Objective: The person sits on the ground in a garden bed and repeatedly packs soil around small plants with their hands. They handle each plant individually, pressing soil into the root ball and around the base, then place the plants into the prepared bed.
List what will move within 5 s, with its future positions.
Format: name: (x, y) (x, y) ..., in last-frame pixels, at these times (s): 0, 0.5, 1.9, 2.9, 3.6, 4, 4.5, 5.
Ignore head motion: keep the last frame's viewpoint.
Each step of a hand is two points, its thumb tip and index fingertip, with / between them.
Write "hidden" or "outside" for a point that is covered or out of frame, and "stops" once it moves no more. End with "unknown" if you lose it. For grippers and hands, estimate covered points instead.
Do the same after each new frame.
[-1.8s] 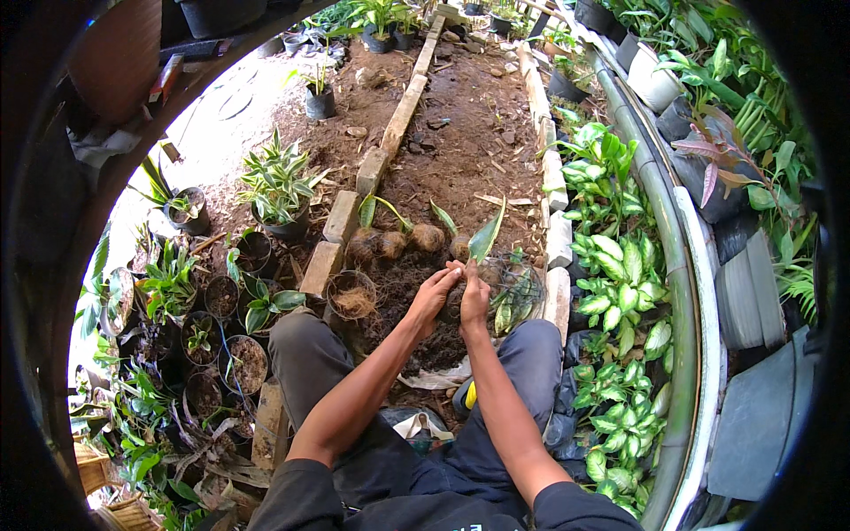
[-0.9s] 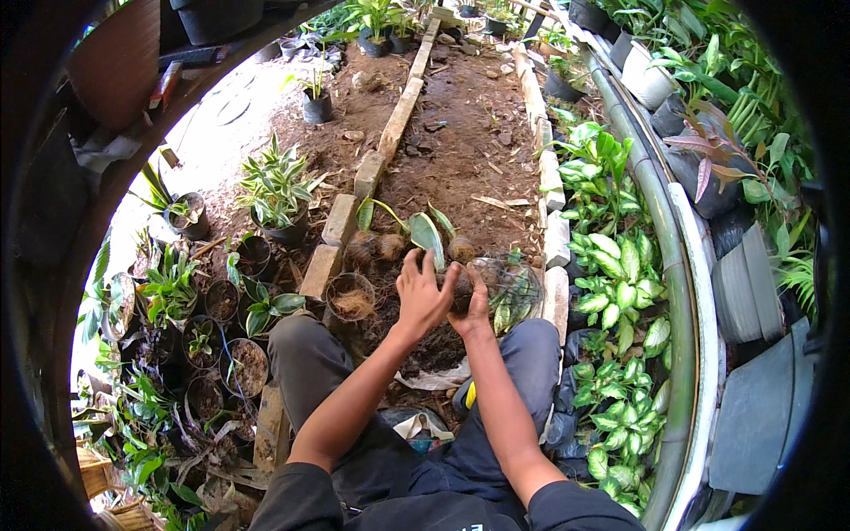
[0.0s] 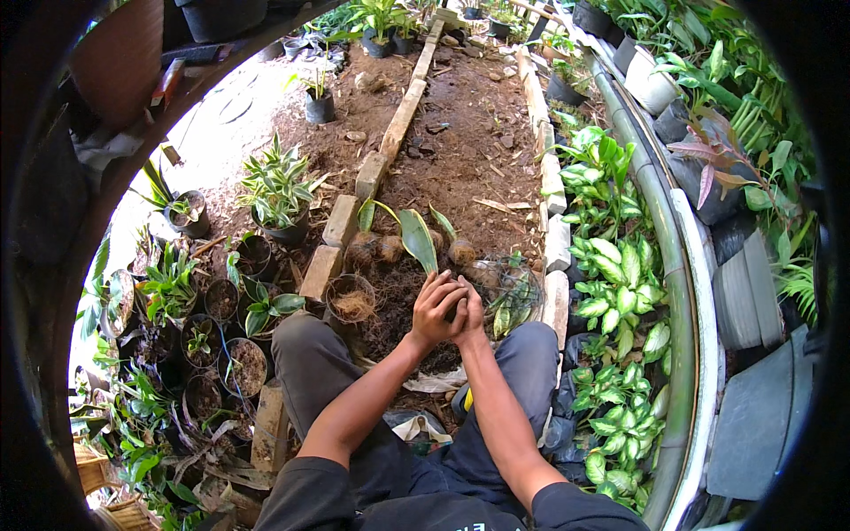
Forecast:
snake plant with soil root ball: (448, 291) (461, 287) (442, 284) (437, 285) (417, 265) (383, 253) (375, 263) (375, 261)
left hand: (463, 300)/(466, 288) (456, 264)/(442, 245) (436, 268)/(440, 267) (429, 270)/(431, 272) (406, 248)/(416, 245) (361, 231)/(378, 227) (357, 236)/(371, 233) (355, 235)/(373, 234)
right hand: (465, 277)/(451, 279) (479, 269)/(460, 266) (456, 272)/(449, 257) (451, 270)/(444, 261) (439, 240)/(428, 235) (440, 287)/(442, 290) (429, 337)/(436, 333) (415, 360)/(425, 332)

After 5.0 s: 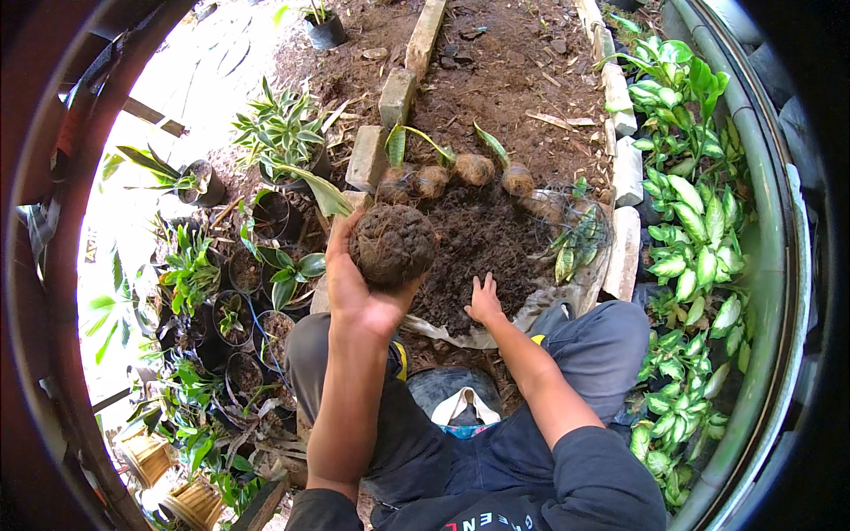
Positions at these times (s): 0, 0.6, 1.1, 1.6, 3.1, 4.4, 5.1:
right hand: (466, 310)/(478, 276) (462, 288)/(473, 268) (457, 278)/(469, 267) (479, 230)/(479, 228) (481, 274)/(480, 274) (480, 229)/(481, 228) (478, 227)/(480, 227)

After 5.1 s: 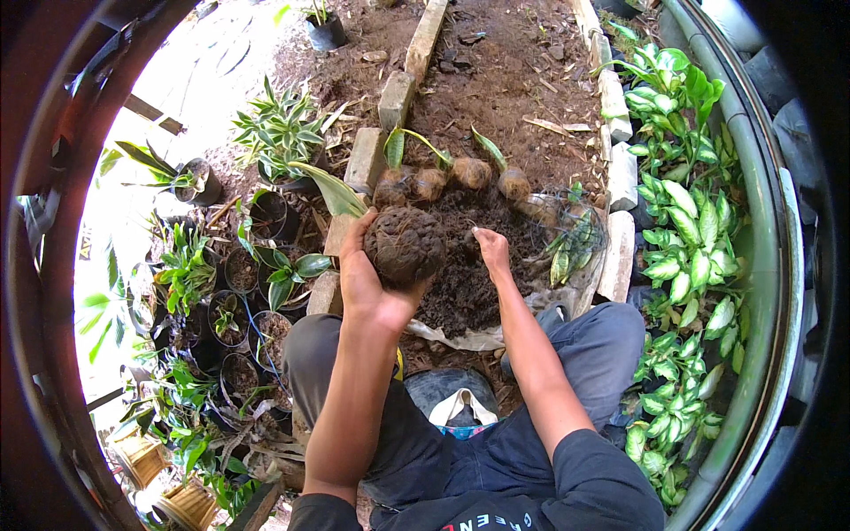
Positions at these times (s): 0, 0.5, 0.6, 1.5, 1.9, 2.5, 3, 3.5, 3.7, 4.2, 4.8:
snake plant with soil root ball: (404, 243) (396, 237) (393, 235) (416, 227) (424, 229) (438, 245) (468, 259) stops
handful of dark soil: (471, 240) (482, 226) (487, 226) (519, 247) (531, 257) (507, 246) (501, 245) (496, 247) (499, 244) (508, 238) (522, 232)
left hand: (371, 213)/(397, 203) (363, 209)/(388, 199) (360, 207)/(385, 198) (385, 198)/(408, 191) (399, 201)/(422, 194) (426, 215)/(444, 213) (469, 239)/(489, 233) (471, 241)/(489, 240) (477, 248)/(490, 247) (468, 231)/(486, 234) (429, 206)/(487, 227)
right hand: (475, 229)/(476, 230) (490, 208)/(480, 208) (493, 210)/(482, 208) (520, 228)/(513, 228) (533, 237)/(527, 235) (507, 228)/(500, 224) (503, 232)/(496, 221) (493, 235)/(487, 224) (488, 237)/(489, 224) (512, 222)/(504, 218) (531, 216)/(524, 214)

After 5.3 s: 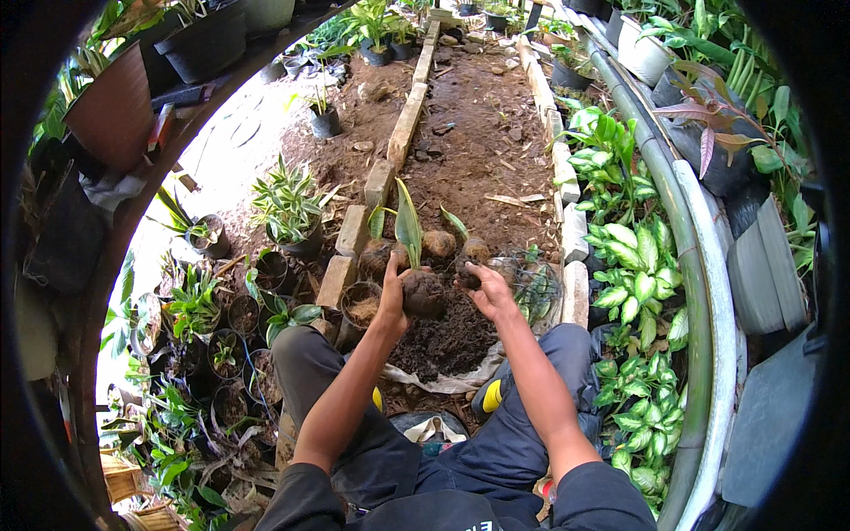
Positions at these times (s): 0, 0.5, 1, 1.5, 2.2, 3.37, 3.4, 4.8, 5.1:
snake plant with soil root ball: (422, 289) (429, 297) (424, 295) (429, 298) (441, 305) (440, 301) (439, 301) (432, 294) (431, 294)
handful of dark soil: (467, 275) (473, 280) (472, 280) (458, 283) (454, 287) hidden hidden hidden hidden
left hand: (392, 252)/(430, 268) (408, 254)/(431, 275) (397, 263)/(432, 276) (409, 261)/(438, 278) (438, 276)/(449, 285) (435, 277)/(442, 280) (435, 278)/(441, 280) (422, 262)/(440, 272) (422, 260)/(443, 275)
right hand: (468, 265)/(467, 263) (467, 267)/(461, 262) (468, 268)/(463, 261) (461, 274)/(454, 271) (451, 283)/(449, 282) (445, 272)/(435, 273) (445, 272)/(435, 273) (439, 274)/(435, 271) (467, 252)/(453, 256)

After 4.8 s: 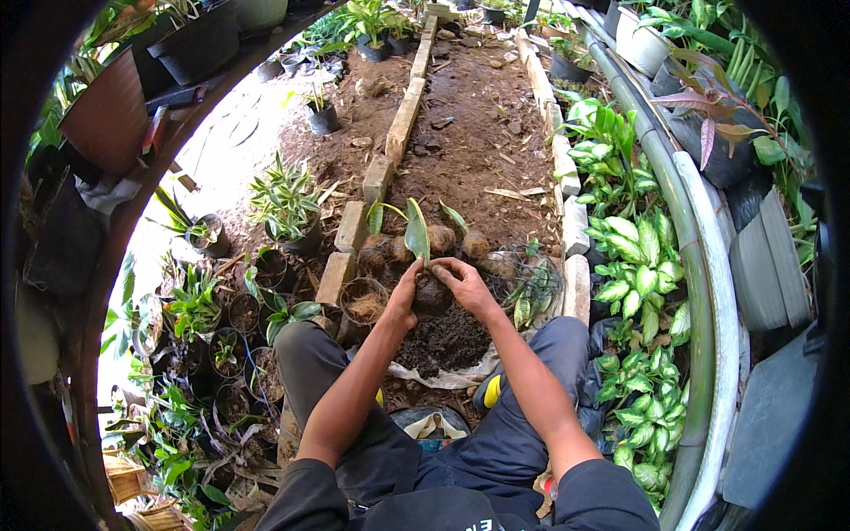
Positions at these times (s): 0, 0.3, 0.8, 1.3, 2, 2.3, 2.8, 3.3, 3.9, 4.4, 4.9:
snake plant with soil root ball: (430, 289) (429, 289) (430, 287) (431, 290) (433, 290) (432, 288) (425, 283) (426, 285) (419, 277) stops
left hand: (420, 257)/(438, 267) (420, 255)/(441, 270) (425, 261)/(442, 261) (427, 263)/(444, 263) (428, 262)/(446, 262) (427, 259)/(444, 260) (418, 253)/(439, 251) (418, 253)/(439, 253) (408, 248)/(429, 249) stops
right hand: (437, 269)/(433, 266) (466, 247)/(451, 251) (452, 257)/(443, 260) (450, 262)/(448, 262) (454, 258)/(446, 261) (452, 261)/(444, 264) (457, 255)/(447, 257) (452, 260)/(445, 257) (462, 251)/(453, 252) stops

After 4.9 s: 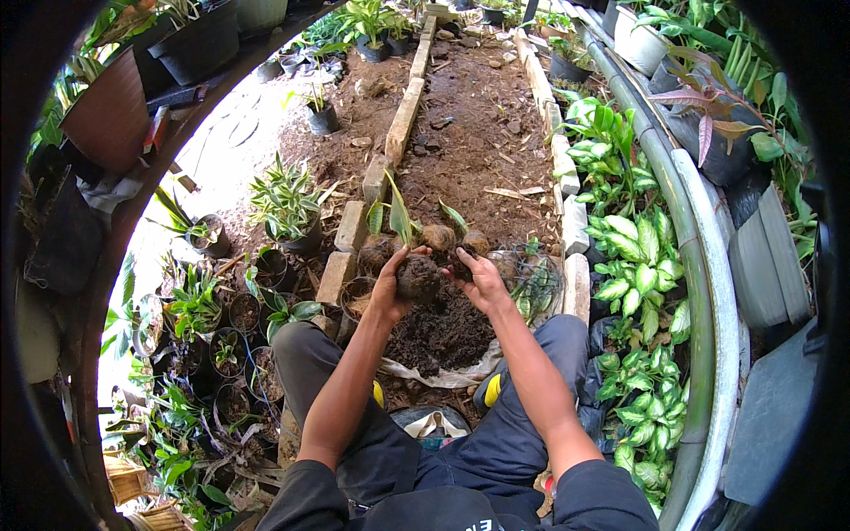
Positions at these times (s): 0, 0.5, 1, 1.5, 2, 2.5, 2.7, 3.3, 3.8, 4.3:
snake plant with soil root ball: (418, 275) (416, 275) (416, 276) (414, 275) (414, 277) (418, 278) (421, 281) (424, 290) (420, 290) (429, 296)
left hand: (406, 246)/(425, 249) (403, 246)/(423, 249) (403, 247)/(422, 249) (400, 246)/(420, 248) (401, 247)/(420, 249) (403, 248)/(422, 251) (402, 247)/(427, 254) (402, 250)/(436, 262) (400, 251)/(432, 263) (416, 264)/(436, 270)
right hand: (460, 251)/(452, 253) (461, 249)/(452, 254) (467, 248)/(456, 251) (462, 251)/(456, 251) (463, 248)/(456, 250) (458, 251)/(449, 251) (458, 253)/(451, 252) (456, 262)/(451, 261) (459, 261)/(454, 261) (450, 276)/(454, 262)

